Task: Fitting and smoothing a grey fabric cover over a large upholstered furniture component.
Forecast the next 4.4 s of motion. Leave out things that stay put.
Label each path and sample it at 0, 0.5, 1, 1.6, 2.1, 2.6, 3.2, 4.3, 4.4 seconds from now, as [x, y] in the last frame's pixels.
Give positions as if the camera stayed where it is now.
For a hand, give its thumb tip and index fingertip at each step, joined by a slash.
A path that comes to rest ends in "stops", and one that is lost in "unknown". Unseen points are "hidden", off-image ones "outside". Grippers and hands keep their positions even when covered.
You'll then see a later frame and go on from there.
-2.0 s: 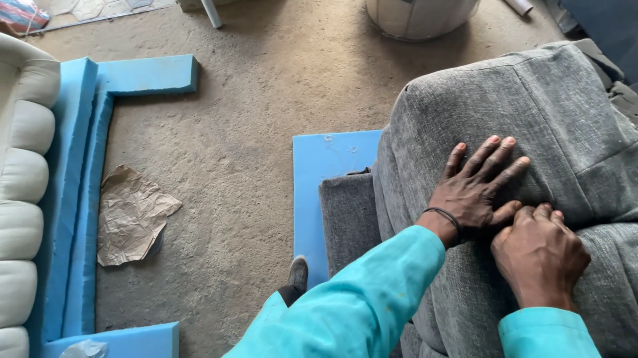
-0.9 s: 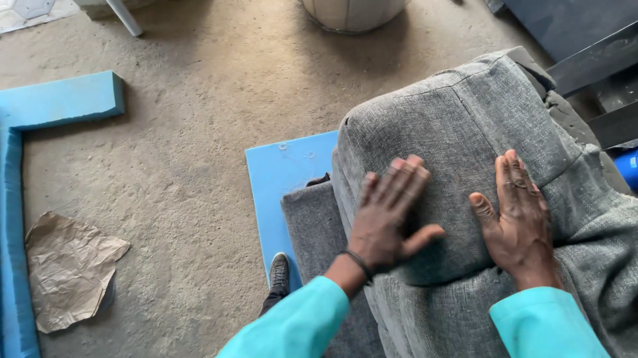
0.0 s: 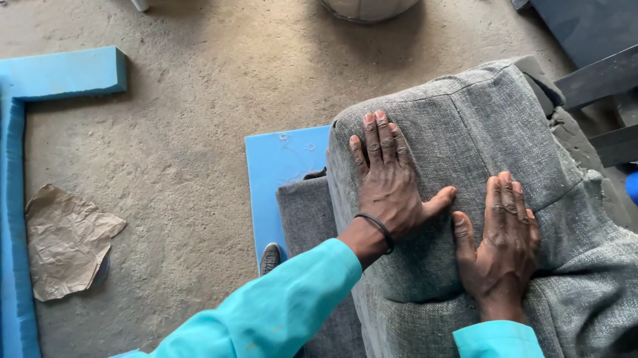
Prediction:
grey fabric cover: [474, 229] [470, 223] [458, 196] [441, 190] [443, 184] [431, 176] [442, 185] [440, 183] [443, 179]
left hand: [454, 193]/[395, 123] [502, 161]/[444, 92] [502, 163]/[447, 90] [506, 169]/[450, 91] [510, 168]/[452, 90] [481, 170]/[454, 99] [472, 154]/[437, 100] [364, 137]/[354, 110] [388, 139]/[376, 106]
right hand: [460, 216]/[495, 178] [463, 212]/[496, 177] [507, 75]/[535, 79] [488, 81]/[503, 91] [524, 60]/[562, 70] [516, 70]/[541, 78] [526, 50]/[541, 83] [515, 121]/[534, 151] [515, 120]/[534, 149]

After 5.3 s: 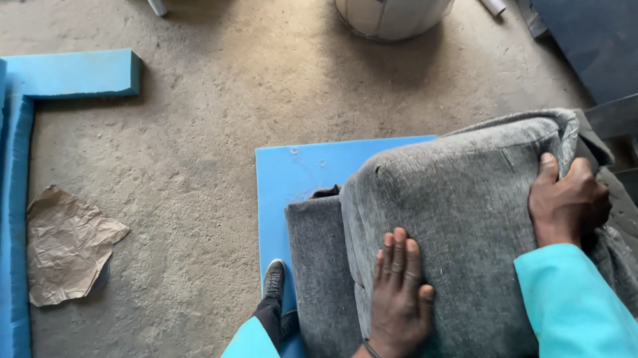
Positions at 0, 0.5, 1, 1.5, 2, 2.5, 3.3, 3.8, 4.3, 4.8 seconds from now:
grey fabric cover: [478, 244] [493, 263] [495, 267] [517, 305] [533, 346] [533, 350] [516, 328] [496, 316] [497, 329] outside
left hand: [431, 278]/[416, 236] [513, 308]/[519, 265] [432, 243]/[422, 196] [497, 306]/[509, 262] [497, 353]/[497, 290] outside outside outside outside outside
right hand: [549, 157]/[566, 184] [550, 162]/[580, 192] [575, 188]/[590, 226] [569, 227]/[607, 227] outside outside outside outside outside/[498, 354] [488, 348]/[581, 336]

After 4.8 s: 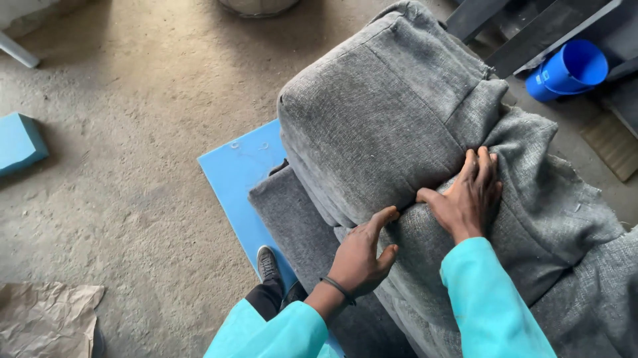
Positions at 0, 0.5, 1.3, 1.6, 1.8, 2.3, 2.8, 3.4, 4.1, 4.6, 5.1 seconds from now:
grey fabric cover: [459, 184] [451, 185] [451, 184] [435, 178] [430, 170] [419, 155] [434, 140] [430, 120] [392, 120] [396, 127] [406, 115]
left hand: [394, 249]/[395, 208] [406, 221]/[403, 198] [402, 209]/[398, 199] [359, 214]/[363, 190] [299, 132]/[284, 97] [315, 87]/[306, 65] [394, 48]/[365, 37] [403, 26]/[379, 32] [408, 17]/[406, 8] [401, 16]/[409, 9] [412, 22]/[409, 6]
right hand: [422, 194]/[473, 152] [440, 188]/[463, 169] [423, 185]/[483, 169] [428, 186]/[485, 169] [431, 185]/[487, 169] [426, 185]/[481, 168] [432, 186]/[487, 168] [361, 98]/[399, 70] [391, 50]/[415, 29] [386, 44]/[412, 24] [390, 48]/[414, 26]

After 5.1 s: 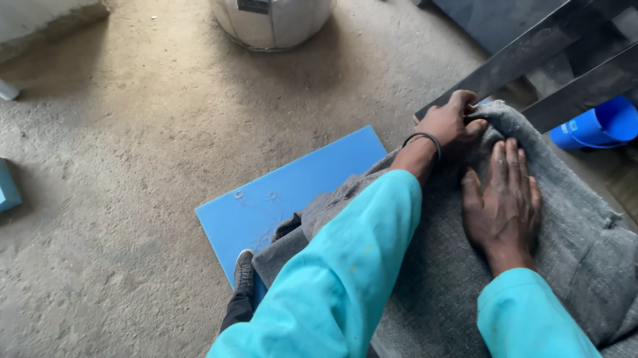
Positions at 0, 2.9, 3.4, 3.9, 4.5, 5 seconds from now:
grey fabric cover: [478, 244] [426, 200] [410, 201] [390, 196] [379, 184] [383, 195]
left hand: [483, 119]/[475, 95] [349, 209]/[341, 223] [357, 206]/[350, 214] [356, 204]/[351, 209] [353, 198]/[349, 205] [356, 203]/[354, 217]
right hand: [469, 170]/[500, 141] [481, 140]/[509, 109] [385, 156]/[410, 149] [389, 160]/[397, 158] [377, 141]/[391, 151] [388, 173]/[408, 164]

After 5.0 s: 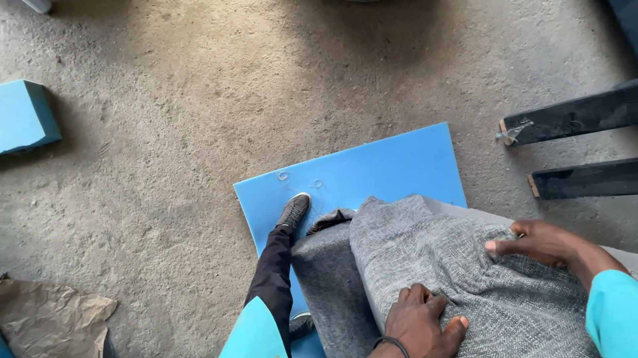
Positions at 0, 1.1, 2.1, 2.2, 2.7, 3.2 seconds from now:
grey fabric cover: [483, 283] [485, 293] [485, 306] [489, 305] [484, 296] [482, 298]
left hand: [464, 315]/[445, 311] [474, 273]/[460, 245] [466, 282]/[447, 271] [467, 289]/[447, 277] [462, 225]/[462, 218] [441, 239]/[435, 216]
right hand: [490, 244]/[515, 233] [476, 203]/[481, 212] [499, 226]/[489, 231] [505, 218]/[493, 224] [481, 238]/[487, 227] [474, 244]/[483, 215]

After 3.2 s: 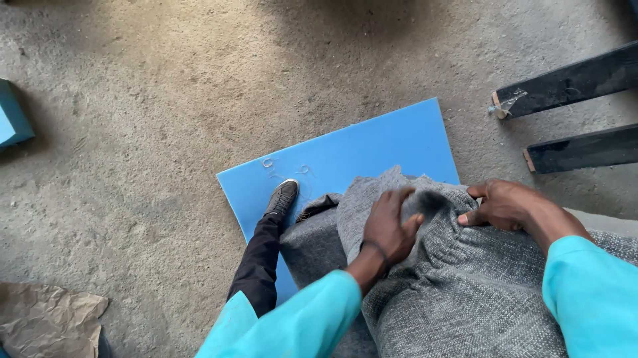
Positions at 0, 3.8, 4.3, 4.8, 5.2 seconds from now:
grey fabric cover: [469, 278] [406, 220] [432, 220] [498, 288] [511, 318]
left hand: [422, 219]/[416, 195] [373, 265]/[374, 259] unknown
right hand: [460, 223]/[470, 191] [445, 183]/[460, 189] [362, 164]/[379, 158] [375, 175]/[395, 167] [557, 347]/[633, 319]

